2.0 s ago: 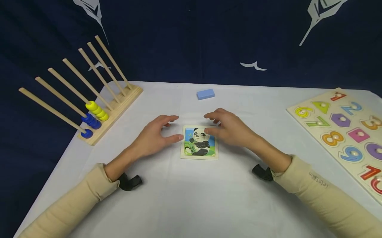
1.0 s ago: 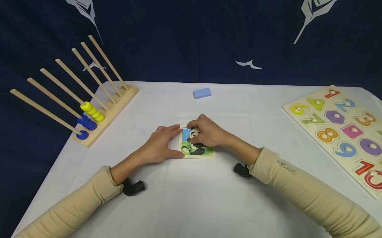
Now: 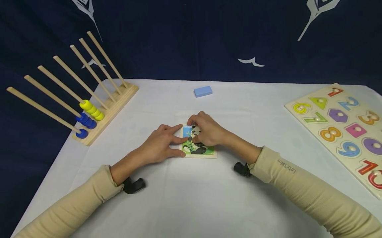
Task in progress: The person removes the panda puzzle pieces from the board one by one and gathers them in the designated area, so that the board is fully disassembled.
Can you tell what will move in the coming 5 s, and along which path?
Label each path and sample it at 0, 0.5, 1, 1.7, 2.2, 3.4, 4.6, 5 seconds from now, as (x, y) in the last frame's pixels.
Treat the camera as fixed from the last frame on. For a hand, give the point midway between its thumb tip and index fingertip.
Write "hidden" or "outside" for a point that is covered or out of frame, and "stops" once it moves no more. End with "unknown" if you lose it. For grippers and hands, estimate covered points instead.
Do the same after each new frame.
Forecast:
blue sky corner puzzle piece: (188, 131) (188, 131) (188, 129) (188, 129) (192, 127) (217, 130) (226, 129) (226, 130)
right hand: (194, 134) (193, 132) (194, 129) (195, 129) (199, 126) (225, 129) (234, 129) (231, 129)

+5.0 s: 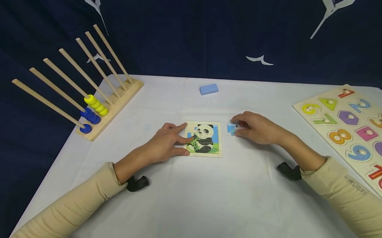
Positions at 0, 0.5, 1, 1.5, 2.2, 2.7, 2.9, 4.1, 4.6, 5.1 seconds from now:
panda face puzzle piece: (204, 130) (204, 130) (204, 130) (202, 131) (202, 130) (203, 129) (203, 129) (200, 126) (205, 128) (214, 130)
right hand: (238, 128) (217, 131) (204, 133) (204, 134) (204, 130) (206, 130) (206, 129) (205, 125) (212, 129) (221, 131)

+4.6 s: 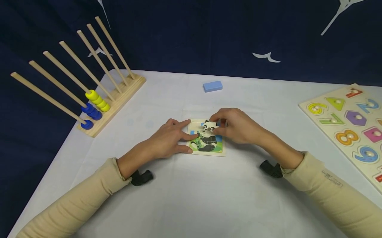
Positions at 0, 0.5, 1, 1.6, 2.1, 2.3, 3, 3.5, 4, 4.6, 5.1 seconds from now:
panda face puzzle piece: (209, 126) (219, 128) (232, 129) (251, 129) (252, 128) (252, 128) (252, 128) (251, 128) (249, 127) hidden hidden
right hand: (216, 128) (225, 130) (239, 131) (259, 131) (258, 129) (258, 130) (257, 129) (257, 129) (248, 129) (228, 133) (218, 135)

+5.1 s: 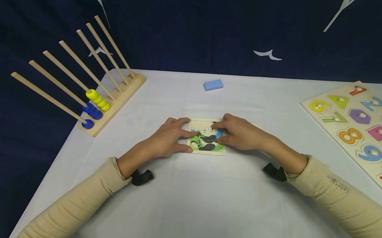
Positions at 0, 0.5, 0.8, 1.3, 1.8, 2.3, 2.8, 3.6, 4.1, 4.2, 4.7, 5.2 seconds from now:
panda ear corner puzzle piece: (217, 128) (218, 127) (218, 127) (218, 126) (218, 125) (219, 125) (219, 124) (236, 129) (254, 129) (261, 127) (270, 129) (269, 130)
right hand: (219, 135) (220, 135) (220, 133) (223, 126) (223, 125) (223, 124) (225, 123) (241, 129) (260, 129) (266, 128) (275, 129) (273, 130)

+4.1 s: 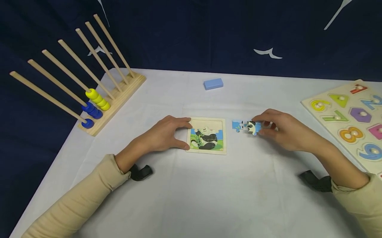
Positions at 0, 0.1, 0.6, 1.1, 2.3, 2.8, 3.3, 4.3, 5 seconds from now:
panda ear corner puzzle piece: (254, 128) (261, 126) (271, 128) stops
right hand: (260, 127) (266, 127) (276, 128) (273, 129) (261, 124) (220, 131) (203, 138) stops

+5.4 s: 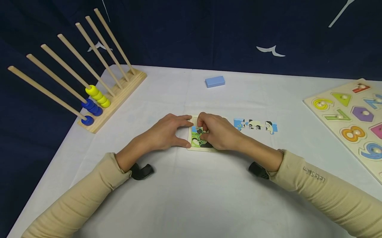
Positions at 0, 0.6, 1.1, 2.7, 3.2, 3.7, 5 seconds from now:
bamboo and sky edge puzzle piece: (198, 131) (198, 130) (211, 131) (240, 136) (240, 136) (240, 136) hidden
right hand: (204, 134) (206, 133) (220, 135) (247, 140) (247, 140) (247, 139) (212, 134)

